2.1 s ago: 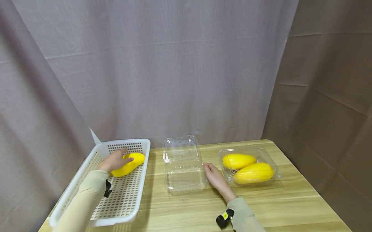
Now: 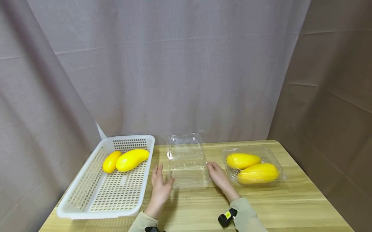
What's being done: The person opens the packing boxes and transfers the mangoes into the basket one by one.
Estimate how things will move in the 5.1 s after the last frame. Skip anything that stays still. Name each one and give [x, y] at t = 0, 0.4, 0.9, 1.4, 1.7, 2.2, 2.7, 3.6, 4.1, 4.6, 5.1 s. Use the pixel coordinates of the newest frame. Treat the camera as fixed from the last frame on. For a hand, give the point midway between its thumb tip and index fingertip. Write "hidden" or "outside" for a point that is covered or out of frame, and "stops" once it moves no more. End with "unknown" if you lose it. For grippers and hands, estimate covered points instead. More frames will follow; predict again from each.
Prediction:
small clear plastic clamshell box: [188, 164] [187, 163] [179, 164] [176, 166] stops
large clear plastic clamshell box: [253, 166] [253, 166] [253, 166] [253, 166] [253, 166] [253, 166] [253, 166] [253, 166] [253, 166] [245, 166] [236, 166]
large yellow mango: [243, 160] [243, 160] [243, 160] [243, 160] [243, 160] [243, 160] [243, 160] [243, 160] [243, 160] [236, 160] [227, 161]
large yellow mango: [259, 173] [259, 173] [259, 173] [259, 173] [259, 173] [259, 173] [259, 173] [259, 173] [259, 173] [251, 172] [241, 173]
left hand: [174, 170] [171, 173] [163, 175] [158, 175] [158, 176] [176, 185] [193, 188] [218, 177] [227, 174] [228, 174] [222, 172]
right hand: [214, 162] [212, 162] [203, 165] [202, 165] [204, 164] [208, 169] [212, 180] [284, 158] [291, 164] [278, 164] [268, 164]

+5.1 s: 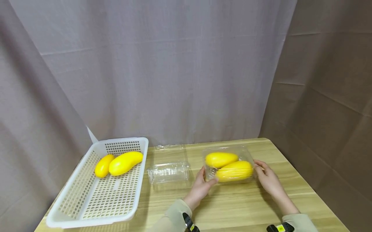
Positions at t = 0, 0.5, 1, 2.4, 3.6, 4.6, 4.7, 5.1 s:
right hand: [260, 161] [248, 163] [230, 172] [226, 170] [230, 169] [231, 168] [232, 168] [237, 166]

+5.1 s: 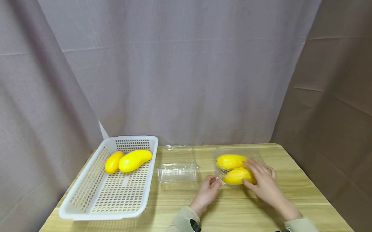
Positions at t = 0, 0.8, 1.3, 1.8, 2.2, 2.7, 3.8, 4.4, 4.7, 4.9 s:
right hand: [247, 171] [259, 170] [264, 171] [264, 172] [264, 170] [266, 166] [263, 139] [258, 151] [259, 155] [259, 157]

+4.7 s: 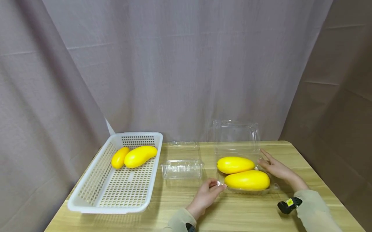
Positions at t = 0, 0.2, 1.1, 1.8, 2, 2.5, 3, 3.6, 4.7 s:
large clear plastic clamshell box: [242, 159] [242, 159] [240, 164] [240, 168] stops
large yellow mango: [235, 165] [235, 165] [234, 170] [234, 171] [234, 171] [235, 171] [236, 170] [241, 169] [245, 160]
left hand: [228, 183] [228, 183] [228, 190] [227, 179] [233, 177] [235, 170] [238, 168] [244, 168] [249, 158]
right hand: [265, 154] [265, 156] [264, 162] [264, 163] [264, 162] [263, 163] [263, 163] [263, 162] [264, 166]

